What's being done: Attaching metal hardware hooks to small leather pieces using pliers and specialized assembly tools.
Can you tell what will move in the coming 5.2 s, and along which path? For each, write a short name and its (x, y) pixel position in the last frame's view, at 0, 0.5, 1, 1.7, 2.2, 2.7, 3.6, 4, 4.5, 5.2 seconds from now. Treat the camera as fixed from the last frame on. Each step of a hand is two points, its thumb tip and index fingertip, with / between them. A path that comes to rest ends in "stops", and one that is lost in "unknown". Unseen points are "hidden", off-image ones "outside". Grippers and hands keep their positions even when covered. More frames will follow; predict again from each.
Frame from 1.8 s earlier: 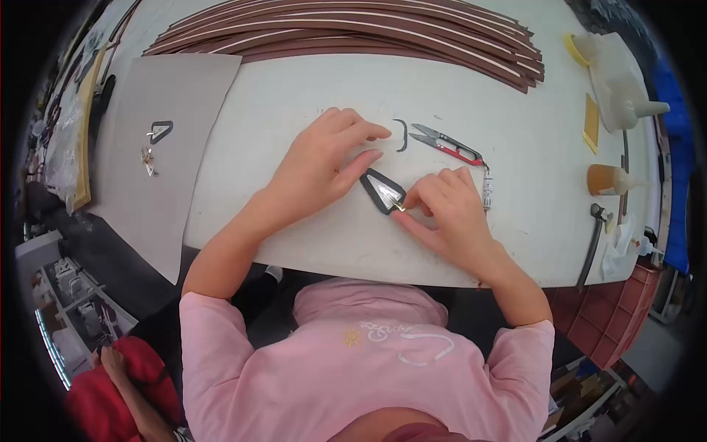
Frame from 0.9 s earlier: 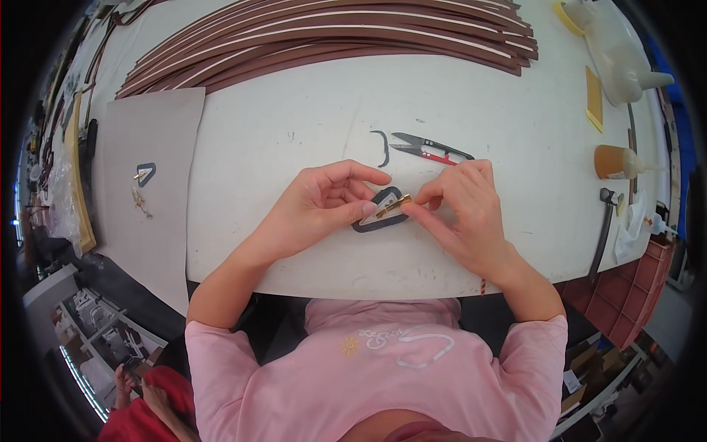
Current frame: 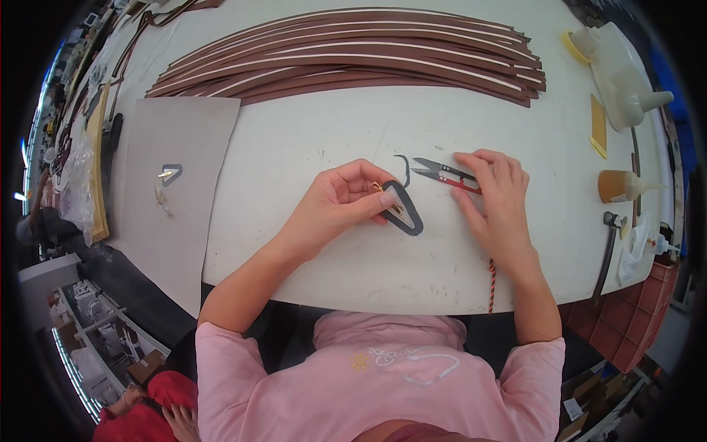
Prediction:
dark triangular leather piece with gold clasp: (401, 208) (392, 185) (414, 218) (411, 219) (398, 213) (389, 204) (396, 210) (393, 209) (393, 214) (395, 208)
red and black thread snips: (447, 176) (462, 190) (451, 215) (449, 213) (438, 200) (423, 197) (434, 198) (431, 200) (428, 203) (429, 197)
left hand: (393, 201)/(396, 189) (386, 188)/(394, 168) (406, 216)/(414, 216) (406, 208)/(408, 208) (393, 207)/(394, 205) (381, 200)/(375, 199) (391, 190)/(397, 193) (393, 197)/(395, 197) (395, 198)/(395, 197) (390, 197)/(385, 199)
right hand: (466, 183)/(471, 160) (444, 202)/(443, 194) (429, 216)/(434, 217) (424, 214)/(431, 214) (412, 205)/(416, 211) (417, 200)/(409, 213) (405, 208)/(412, 212) (405, 206)/(413, 211) (403, 211)/(411, 213) (404, 204)/(410, 207)

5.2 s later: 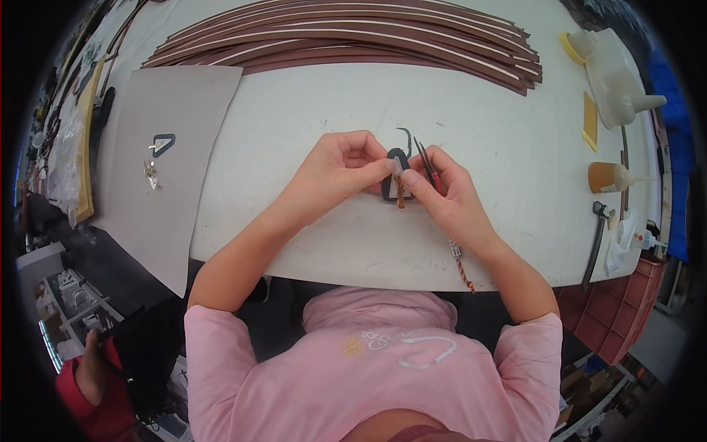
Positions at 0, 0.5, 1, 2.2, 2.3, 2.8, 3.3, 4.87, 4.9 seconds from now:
dark triangular leather piece with gold clasp: (398, 178) (402, 181) (392, 171) (386, 160) stops
red and black thread snips: (430, 171) (434, 171) (431, 173) (417, 180) stops
left hand: (394, 165)/(388, 169) (400, 174)/(393, 173) (391, 163)/(387, 158) (380, 148)/(375, 149) stops
right hand: (407, 175)/(412, 179) (410, 173)/(415, 176) (412, 172)/(411, 183) (422, 163)/(407, 192) (421, 163)/(406, 191) (418, 162)/(406, 191) (419, 161)/(411, 196) (419, 160)/(404, 194) (419, 161)/(404, 194)

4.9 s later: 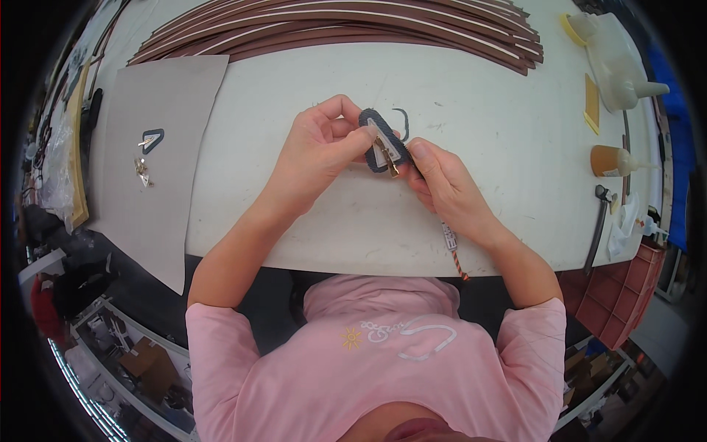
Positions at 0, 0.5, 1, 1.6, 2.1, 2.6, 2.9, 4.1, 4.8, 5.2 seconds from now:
dark triangular leather piece with gold clasp: (381, 144) (380, 144) (382, 142) (379, 143) (380, 143) (379, 141) (378, 140) (389, 158) (388, 157) (377, 149)
right hand: (416, 144)/(402, 179) (414, 146)/(402, 179) (415, 146)/(403, 177) (414, 147)/(402, 180) (414, 147)/(404, 180) (411, 149)/(404, 180) (412, 148)/(406, 179) (413, 153)/(407, 180) (410, 152)/(405, 178) (416, 158)/(407, 187)

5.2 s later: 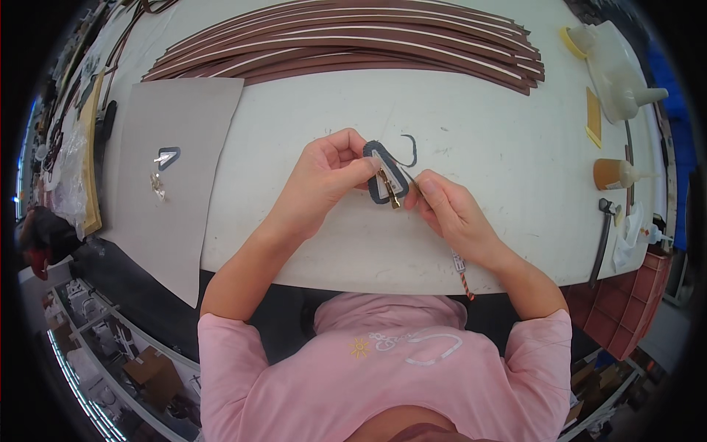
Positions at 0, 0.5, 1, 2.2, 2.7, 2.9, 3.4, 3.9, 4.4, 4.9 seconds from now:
dark triangular leather piece with gold clasp: (386, 175) (402, 191) (404, 194) (405, 195) (403, 191) (403, 190) (405, 190) (400, 191) stops
left hand: (378, 161)/(372, 163) (397, 181)/(392, 179) (400, 186)/(392, 184) (399, 186)/(393, 183) (397, 181)/(394, 177) stops

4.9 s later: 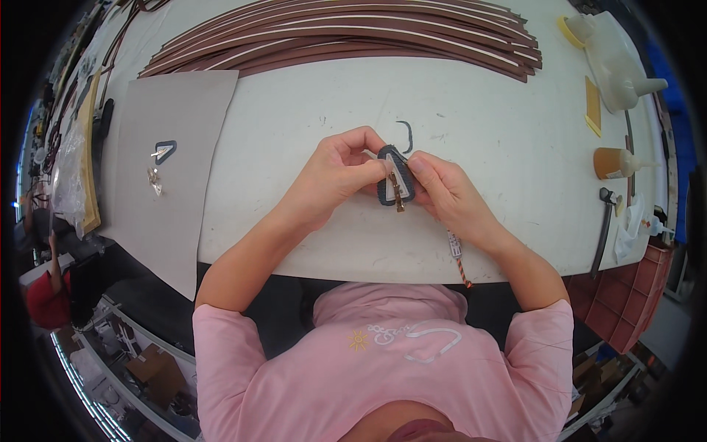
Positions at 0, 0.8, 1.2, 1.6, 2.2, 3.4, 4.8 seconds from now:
dark triangular leather piece with gold clasp: (394, 178) (381, 177) (388, 190) (386, 195) (385, 195) (371, 210) (370, 197)
red and black thread snips: (414, 176) (415, 170) (408, 178) (405, 176) (404, 178) (406, 193) (407, 190)
left hand: (392, 164)/(387, 163) (381, 164)/(376, 165) (389, 178)/(385, 176) (389, 186)/(384, 185) (388, 186)/(382, 185) (377, 205)/(375, 201) (378, 194)/(377, 189)
right hand: (414, 163)/(411, 191) (431, 168)/(419, 185) (413, 178)/(409, 199) (412, 173)/(412, 202) (410, 174)/(410, 205) (412, 192)/(417, 220) (415, 186)/(413, 215)

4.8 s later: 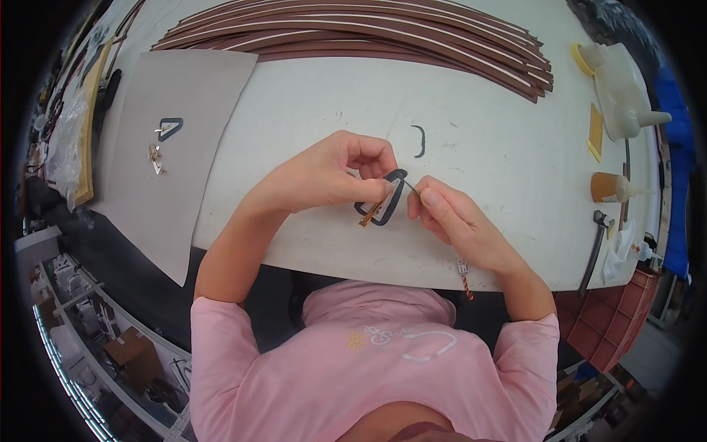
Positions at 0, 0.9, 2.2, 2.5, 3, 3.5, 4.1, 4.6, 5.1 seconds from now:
dark triangular leather piece with gold clasp: (382, 198) (385, 207) (377, 172) (382, 160) (400, 167) (409, 173) (368, 177) (363, 184) (365, 185)
red and black thread snips: (418, 194) (415, 193) (418, 189) (422, 181) (452, 178) (467, 189) (455, 191) (405, 207) (406, 205)
left hand: (391, 195)/(390, 191) (394, 203)/(391, 199) (389, 185)/(387, 185) (390, 170)/(390, 165) (409, 181)/(415, 157) (412, 198)/(410, 182) (376, 188)/(381, 170) (372, 196)/(369, 178) (369, 196)/(371, 177)
right hand: (427, 191)/(421, 220) (421, 190)/(418, 219) (424, 194)/(427, 219) (427, 187)/(427, 207) (427, 189)/(427, 178) (428, 200)/(429, 200) (457, 189)/(430, 196) (421, 203)/(390, 225) (421, 203)/(396, 226)

